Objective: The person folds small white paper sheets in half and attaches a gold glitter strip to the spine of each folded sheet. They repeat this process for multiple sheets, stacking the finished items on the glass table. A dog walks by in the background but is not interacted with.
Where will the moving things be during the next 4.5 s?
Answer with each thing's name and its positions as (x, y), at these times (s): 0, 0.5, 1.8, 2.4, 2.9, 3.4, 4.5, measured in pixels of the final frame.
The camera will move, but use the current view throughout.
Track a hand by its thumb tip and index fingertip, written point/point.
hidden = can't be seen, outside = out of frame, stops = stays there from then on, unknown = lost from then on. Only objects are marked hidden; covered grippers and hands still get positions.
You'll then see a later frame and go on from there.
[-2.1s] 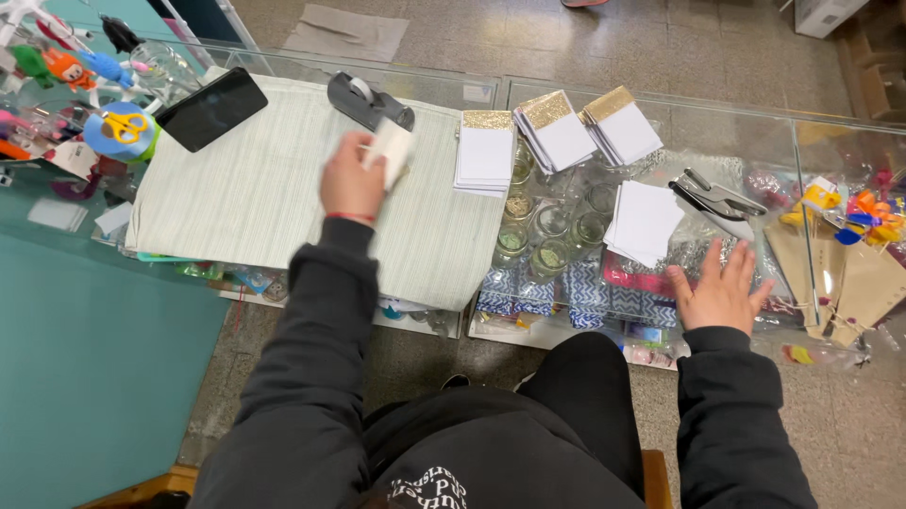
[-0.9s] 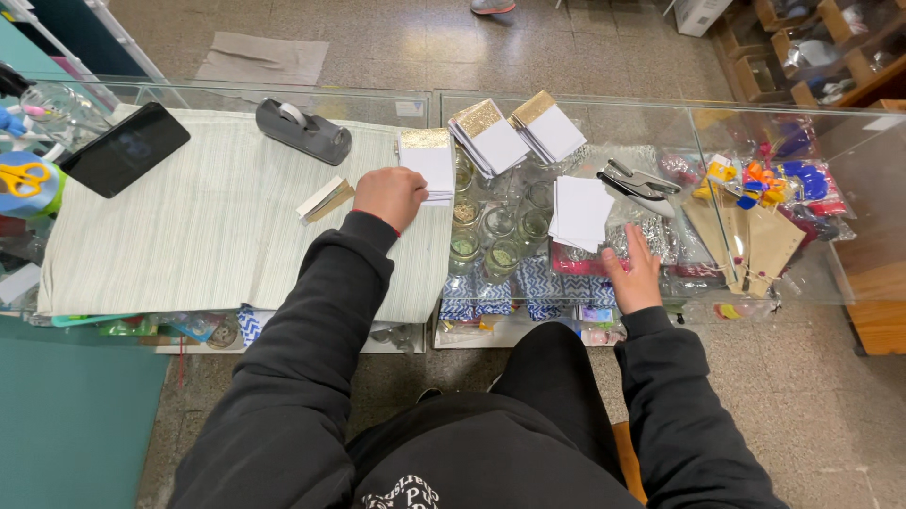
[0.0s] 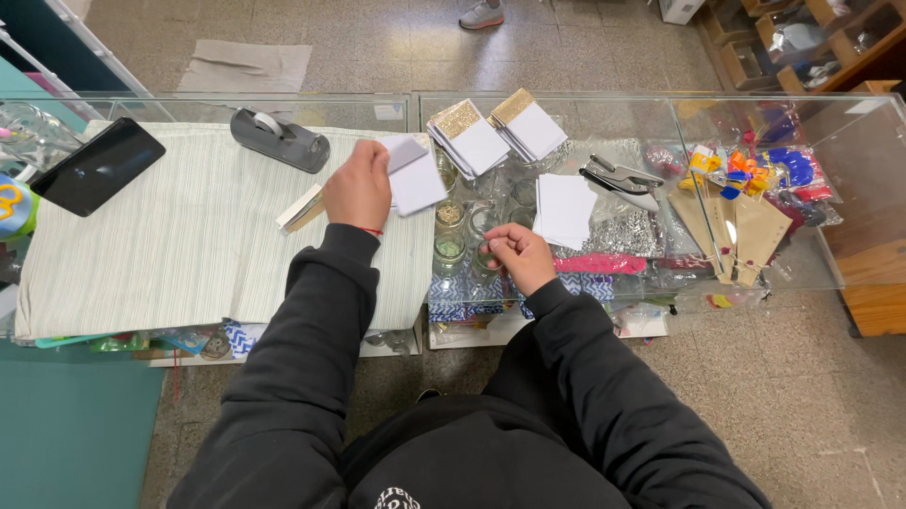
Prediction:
white paper sheet: (415, 184) (470, 202) (471, 242) (464, 272) (470, 270) (466, 267) (462, 253)
small bunch of white paper sheets: hidden hidden (507, 226) (489, 240) (496, 223) (492, 228) (474, 240)
left hand: (380, 159)/(379, 160) (447, 205)/(453, 203) (464, 239)/(459, 227) (475, 247)/(474, 250) (482, 240)/(477, 248) (476, 242)/(471, 248) (456, 214)/(460, 227)
right hand: (492, 243)/(487, 236) (483, 249)/(505, 200) (498, 231)/(495, 218) (481, 245)/(483, 234) (487, 242)/(500, 260) (487, 241)/(495, 244) (481, 260)/(474, 224)

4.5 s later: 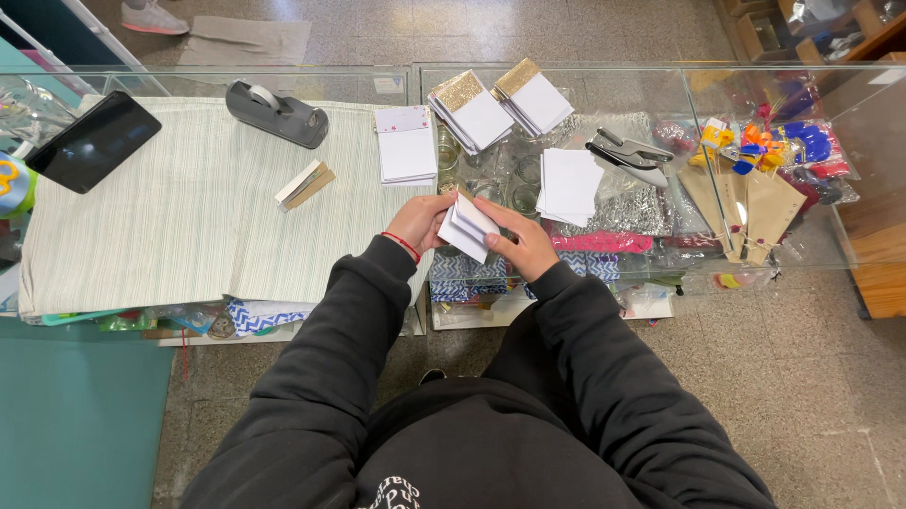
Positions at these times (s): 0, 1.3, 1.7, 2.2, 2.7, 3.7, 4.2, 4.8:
white paper sheet: (464, 233) (461, 252) (468, 251) (471, 252) (473, 253) (465, 254) (469, 237) (473, 231)
small bunch of white paper sheets: (476, 219) (487, 220) (497, 205) (502, 202) (503, 201) (511, 197) (536, 189) (564, 184)
left hand: (458, 193)/(462, 207) (469, 223)/(471, 221) (478, 227)/(481, 221) (479, 227)/(483, 222) (477, 228)/(483, 225) (476, 232)/(477, 231) (472, 223)/(474, 222) (470, 214)/(473, 208)
right hand: (483, 239)/(476, 202) (475, 228)/(481, 216) (488, 222)/(499, 228) (488, 217)/(498, 223) (486, 215)/(497, 217) (496, 202)/(505, 208) (543, 193)/(534, 181) (572, 201)/(554, 179)

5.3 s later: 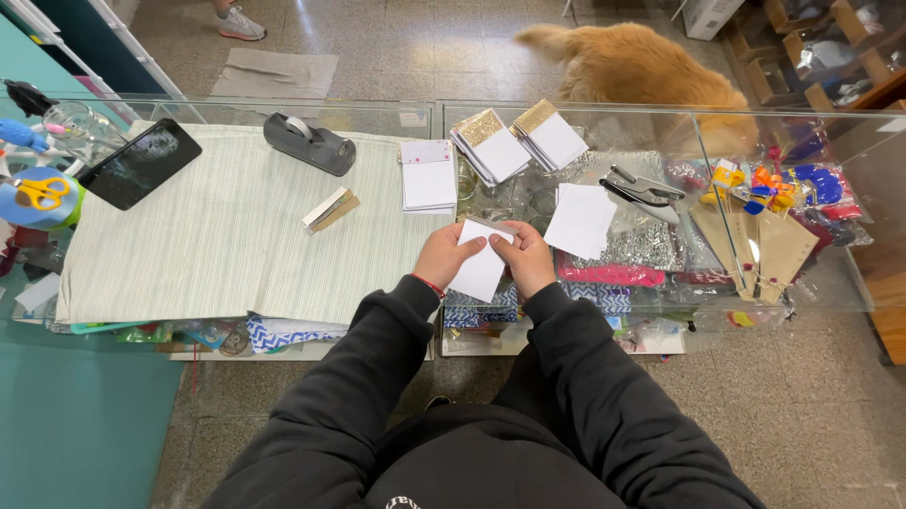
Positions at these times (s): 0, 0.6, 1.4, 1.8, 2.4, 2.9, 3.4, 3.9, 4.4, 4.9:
left hand: (486, 243)/(485, 235) (488, 249)/(486, 238) (490, 252)/(489, 241) (490, 248)/(488, 237) (484, 241)/(484, 232) (487, 245)/(483, 228) (491, 232)/(480, 226) (488, 241)/(486, 239) (485, 242)/(488, 236) (473, 212)/(480, 234)
right hand: (490, 235)/(499, 224) (490, 246)/(498, 234) (489, 250)/(498, 234) (490, 249)/(496, 236) (489, 246)/(495, 239) (492, 249)/(499, 245) (494, 259)/(495, 232) (486, 249)/(503, 239) (497, 242)/(509, 239) (496, 244)/(507, 239)

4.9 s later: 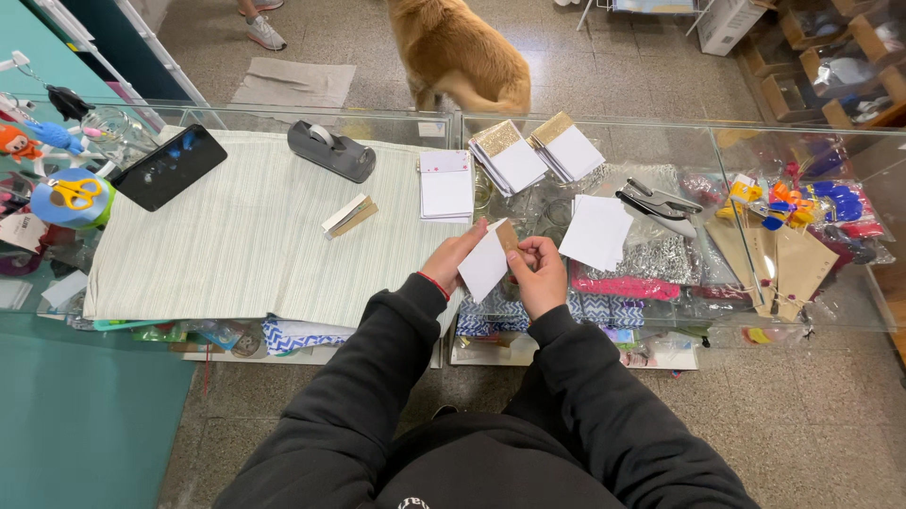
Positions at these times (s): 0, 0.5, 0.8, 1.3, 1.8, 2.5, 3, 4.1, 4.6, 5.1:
white paper sheet: (484, 263) (484, 279) (489, 271) (486, 270) (485, 270) (485, 271) (485, 271) (494, 276) stops
left hand: (488, 223)/(495, 245) (497, 244)/(494, 259) (497, 251)/(496, 257) (494, 244)/(493, 248) (495, 247)/(495, 252) (494, 248)/(494, 252) (495, 250)/(496, 252) (501, 255)/(504, 253) stops
right hand: (511, 255)/(521, 250) (499, 266)/(512, 237) (507, 251)/(516, 226) (504, 247)/(507, 223) (502, 249)/(506, 230) (500, 251)/(505, 231) (503, 250)/(507, 232) (511, 250)/(510, 245) (514, 250)/(514, 245) (509, 252)/(507, 247)

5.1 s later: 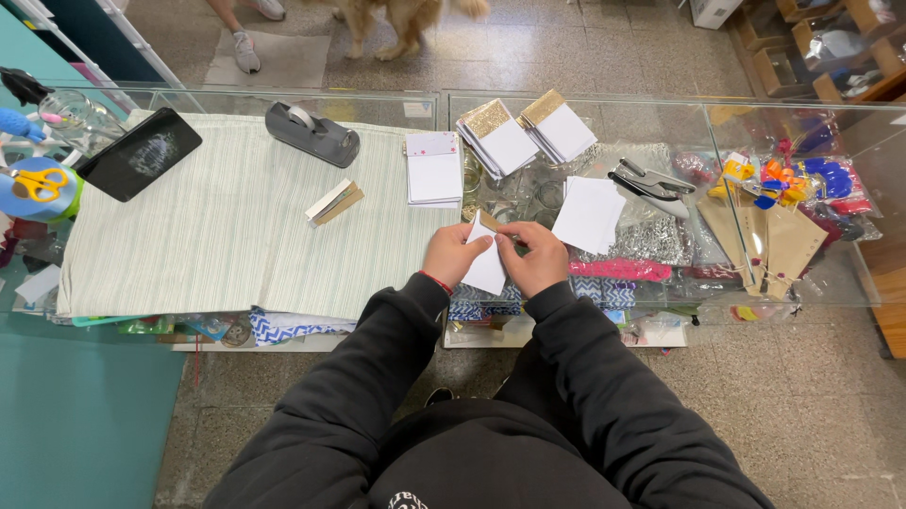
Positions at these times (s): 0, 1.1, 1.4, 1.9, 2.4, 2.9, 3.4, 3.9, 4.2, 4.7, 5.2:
white paper sheet: (486, 262) (484, 249) (483, 248) (485, 249) (486, 249) (487, 247) (494, 225) (571, 201) (588, 206) (592, 213) (592, 213)
folded gold glitter strip: (490, 222) hidden hidden hidden hidden hidden hidden hidden hidden (509, 228) (507, 222)
left hand: (494, 240)/(493, 238) (476, 228)/(480, 223) (476, 229)/(477, 221) (477, 230)/(479, 221) (479, 233)/(479, 220) (481, 231)/(482, 220) (484, 207)/(481, 198) (556, 192)/(546, 170) (574, 195)/(570, 173) (518, 178)/(493, 146) (517, 231)/(511, 202)
right hand: (500, 237)/(498, 232) (510, 231)/(505, 221) (499, 239)/(499, 229) (501, 237)/(507, 239) (499, 239)/(509, 242) (504, 235)/(511, 241) (502, 239)/(513, 240) (509, 223)/(514, 230) (519, 235)/(521, 240) (514, 225)/(519, 223) (518, 230)/(523, 228)

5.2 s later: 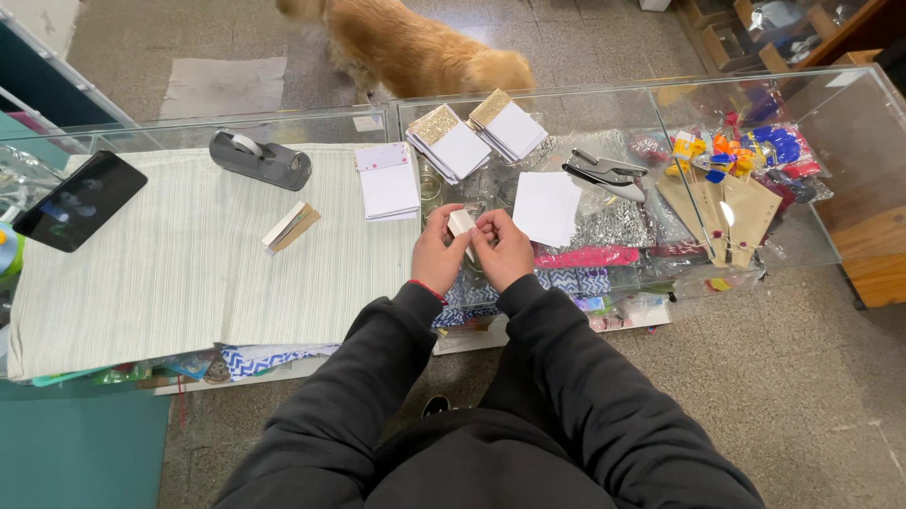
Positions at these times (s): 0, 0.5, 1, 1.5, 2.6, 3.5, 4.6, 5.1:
folded gold glitter strip: (462, 226) (458, 236) (458, 236) (459, 239) (462, 236) (456, 236) (454, 241) (263, 206)
left hand: (470, 234)/(462, 206) (463, 232)/(456, 210) (470, 233)/(456, 207) (466, 237)/(449, 191) (458, 236)/(458, 195) (462, 235)/(455, 206) (454, 241)/(450, 219) (257, 213)/(247, 211)
right hand: (474, 232)/(478, 230) (479, 237)/(473, 232) (484, 233)/(471, 230) (477, 237)/(471, 231) (474, 240)/(471, 236) (477, 238)/(474, 239) (621, 228)/(628, 207) (586, 231)/(588, 217)

